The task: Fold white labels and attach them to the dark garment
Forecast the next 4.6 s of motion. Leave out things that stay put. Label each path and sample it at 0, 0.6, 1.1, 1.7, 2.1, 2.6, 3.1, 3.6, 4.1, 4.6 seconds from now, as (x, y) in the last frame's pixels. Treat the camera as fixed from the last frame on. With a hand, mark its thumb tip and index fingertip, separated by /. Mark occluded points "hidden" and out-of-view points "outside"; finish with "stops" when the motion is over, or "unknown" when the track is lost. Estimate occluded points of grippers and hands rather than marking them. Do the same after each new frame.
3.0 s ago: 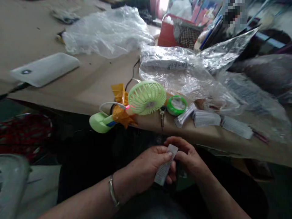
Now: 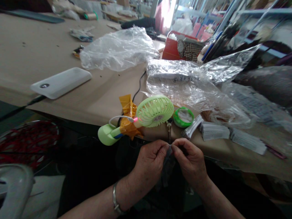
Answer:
white printed label bunch: hidden hidden (193, 135) (190, 161) (184, 169) (189, 168) (184, 172) (182, 172) (183, 175) (180, 174)
left hand: (168, 147)/(171, 155) (168, 151)/(172, 159) (169, 161)/(174, 162) (200, 154)/(198, 155) (191, 156)/(193, 161) (195, 158)/(197, 160) (196, 159)/(194, 164) (192, 159)/(190, 166) (195, 163)/(194, 164) (192, 165)/(191, 168)
right hand: (174, 146)/(173, 150) (182, 154)/(181, 151) (193, 144)/(191, 138) (199, 176)/(191, 170) (211, 148)/(209, 140) (199, 179)/(191, 178) (213, 176)/(210, 165) (244, 158)/(240, 150) (192, 181)/(184, 179) (186, 183)/(179, 183)

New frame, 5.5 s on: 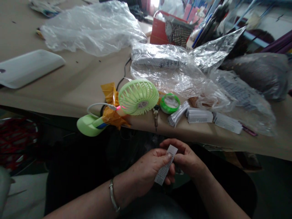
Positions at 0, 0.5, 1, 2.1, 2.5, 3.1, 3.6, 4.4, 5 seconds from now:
white printed label bunch: (166, 165) (160, 162) (155, 158) (154, 144) (154, 143) hidden hidden hidden hidden
white printed label bunch: hidden hidden hidden hidden hidden hidden (179, 116) (172, 148) (168, 156)
left hand: (176, 154)/(176, 167) (168, 150)/(170, 157) (162, 147)/(164, 157) (153, 135)/(156, 141) (154, 133)/(157, 140) (155, 150)/(158, 144) (158, 155)/(162, 155) (178, 138)/(179, 141) (173, 142)/(176, 145)
right hand: (172, 158)/(167, 145) (172, 149)/(170, 139) (161, 141)/(162, 146) (160, 133)/(158, 136) (160, 133)/(159, 136) (170, 114)/(171, 102) (178, 133)/(178, 123) (185, 157)/(178, 153) (196, 139)/(192, 137)

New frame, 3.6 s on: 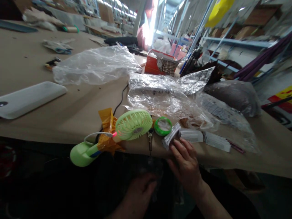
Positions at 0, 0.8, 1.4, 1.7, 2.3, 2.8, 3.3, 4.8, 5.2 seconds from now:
white printed label bunch: (172, 139) (168, 174) (165, 183) (164, 183) (162, 184) (161, 186) (157, 187) (155, 197) (152, 194)
single white label: hidden hidden (187, 152) (166, 180) hidden hidden hidden hidden hidden
single white label: hidden hidden hidden hidden hidden (212, 150) (158, 184) hidden hidden
left hand: (154, 183)/(159, 182) (173, 162)/(174, 165) (169, 167)/(172, 170) (171, 168)/(171, 170) (167, 167)/(169, 171) (166, 169)/(169, 173) (164, 173)/(162, 175) (165, 180)/(165, 189) (162, 176)/(164, 184)
right hand: (172, 156)/(172, 145) (181, 184)/(174, 180) (190, 162)/(186, 160) (173, 195)/(166, 198) (206, 160)/(214, 145) (215, 160)/(212, 159) (164, 195)/(161, 199) (163, 182)/(157, 167) (162, 180)/(157, 168)

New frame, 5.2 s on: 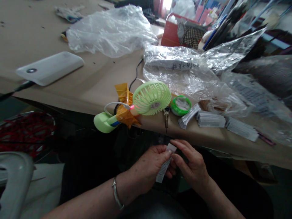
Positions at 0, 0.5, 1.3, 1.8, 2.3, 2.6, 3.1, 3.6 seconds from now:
white printed label bunch: (165, 164) (163, 158) (164, 165) (163, 150) (164, 140) (164, 147) (164, 146) (164, 145)
left hand: (176, 150)/(177, 158) (173, 149)/(173, 158) (177, 158)/(172, 172) (170, 149)/(169, 159) (166, 141)/(169, 146) (164, 137)/(166, 143) (163, 135)/(165, 142) (163, 133)/(166, 141)
right hand: (175, 154)/(171, 143) (171, 145)/(170, 149) (173, 160)/(164, 152) (168, 144)/(169, 149) (168, 139)/(168, 143) (169, 136)/(168, 142) (169, 135)/(168, 139) (169, 134)/(168, 136)

